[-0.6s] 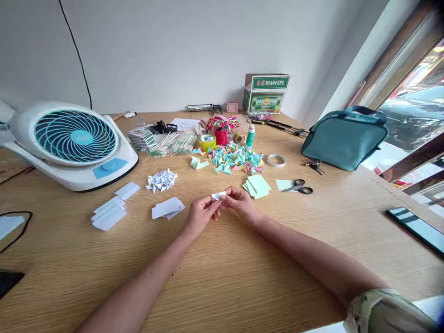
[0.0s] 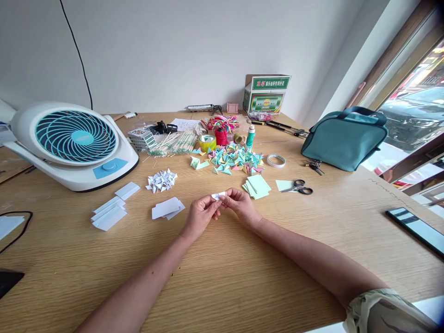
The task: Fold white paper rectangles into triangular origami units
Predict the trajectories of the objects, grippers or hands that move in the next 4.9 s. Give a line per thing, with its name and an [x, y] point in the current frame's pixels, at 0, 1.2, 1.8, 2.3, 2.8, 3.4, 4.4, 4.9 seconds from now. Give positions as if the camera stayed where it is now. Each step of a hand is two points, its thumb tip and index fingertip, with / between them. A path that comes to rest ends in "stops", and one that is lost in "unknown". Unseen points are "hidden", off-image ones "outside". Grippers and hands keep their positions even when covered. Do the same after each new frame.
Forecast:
right hand: [220, 196]/[224, 200] [221, 198]/[224, 200] [221, 198]/[224, 200] [220, 198]/[224, 201] [221, 197]/[225, 202] [219, 198]/[221, 205] [220, 209]/[219, 203] [220, 201]/[226, 201]

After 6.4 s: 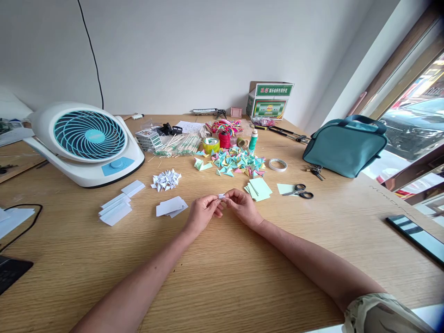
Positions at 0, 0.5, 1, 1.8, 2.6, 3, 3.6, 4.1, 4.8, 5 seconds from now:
left hand: [223, 200]/[224, 203] [222, 204]/[222, 211] [224, 205]/[222, 212] [223, 199]/[221, 202] [223, 201]/[221, 200] [221, 198]/[221, 198] [222, 197]/[220, 198] [224, 198]/[219, 200] stops

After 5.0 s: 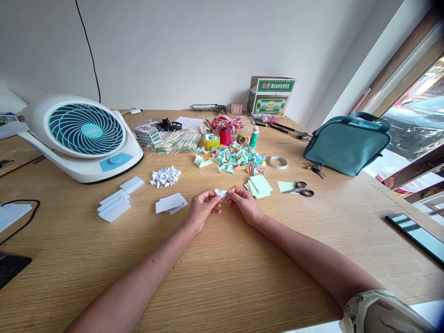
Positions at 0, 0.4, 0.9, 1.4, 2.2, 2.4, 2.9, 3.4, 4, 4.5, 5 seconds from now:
small folded white paper: [221, 193] [221, 194] [222, 194] [223, 198] [221, 194] [224, 198] [224, 200] [225, 201] [225, 204] [220, 194] [220, 195]

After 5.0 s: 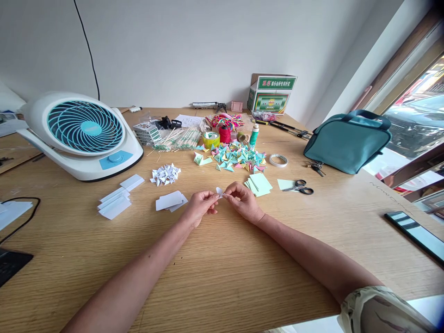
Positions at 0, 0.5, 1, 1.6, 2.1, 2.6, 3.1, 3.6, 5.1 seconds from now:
left hand: [223, 195]/[219, 201] [224, 197]/[220, 201] [222, 199]/[219, 203] [223, 200]/[220, 204] [223, 199]/[219, 187] [219, 192]/[221, 195] [221, 195]/[220, 198] [222, 195]/[222, 196] [219, 200]/[224, 200]

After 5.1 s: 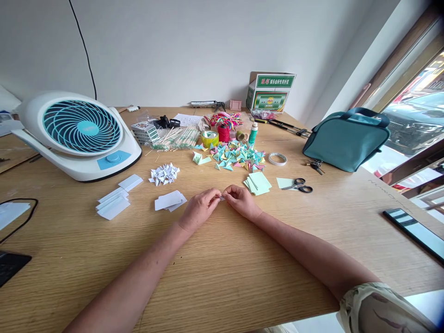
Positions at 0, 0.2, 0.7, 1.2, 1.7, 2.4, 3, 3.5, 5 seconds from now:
left hand: [218, 199]/[223, 199] [217, 198]/[220, 200] [217, 197]/[217, 199] [219, 200]/[221, 199] [216, 195]/[215, 197] [216, 195]/[214, 193] [220, 199]/[219, 189] [219, 198]/[219, 191] [219, 193]/[218, 195]

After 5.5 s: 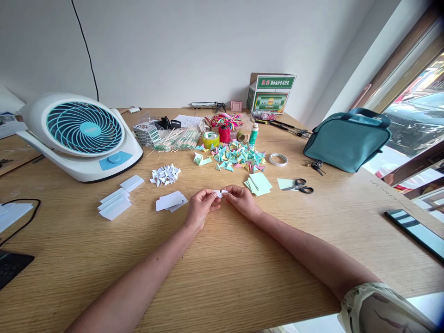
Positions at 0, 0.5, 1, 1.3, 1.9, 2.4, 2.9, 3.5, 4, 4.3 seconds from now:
small folded white paper: [221, 193] [220, 194] [219, 195] [220, 193] [222, 198] [220, 197] [220, 199] [219, 201] [218, 203] [219, 206]
left hand: [220, 193]/[218, 195] [219, 192]/[217, 195] [220, 193]/[217, 195] [221, 196]/[219, 196] [222, 195]/[220, 197] [221, 193]/[218, 195] [220, 196]/[219, 198] [220, 197]/[219, 200] [217, 199]/[217, 200] [218, 202]/[218, 204]
right hand: [222, 193]/[221, 194] [222, 197]/[221, 191] [221, 199]/[219, 196] [223, 195]/[222, 194] [228, 194]/[225, 195] [227, 195]/[224, 198] [227, 196]/[224, 198] [226, 197]/[223, 200] [227, 203]/[217, 202] [226, 205]/[218, 205]

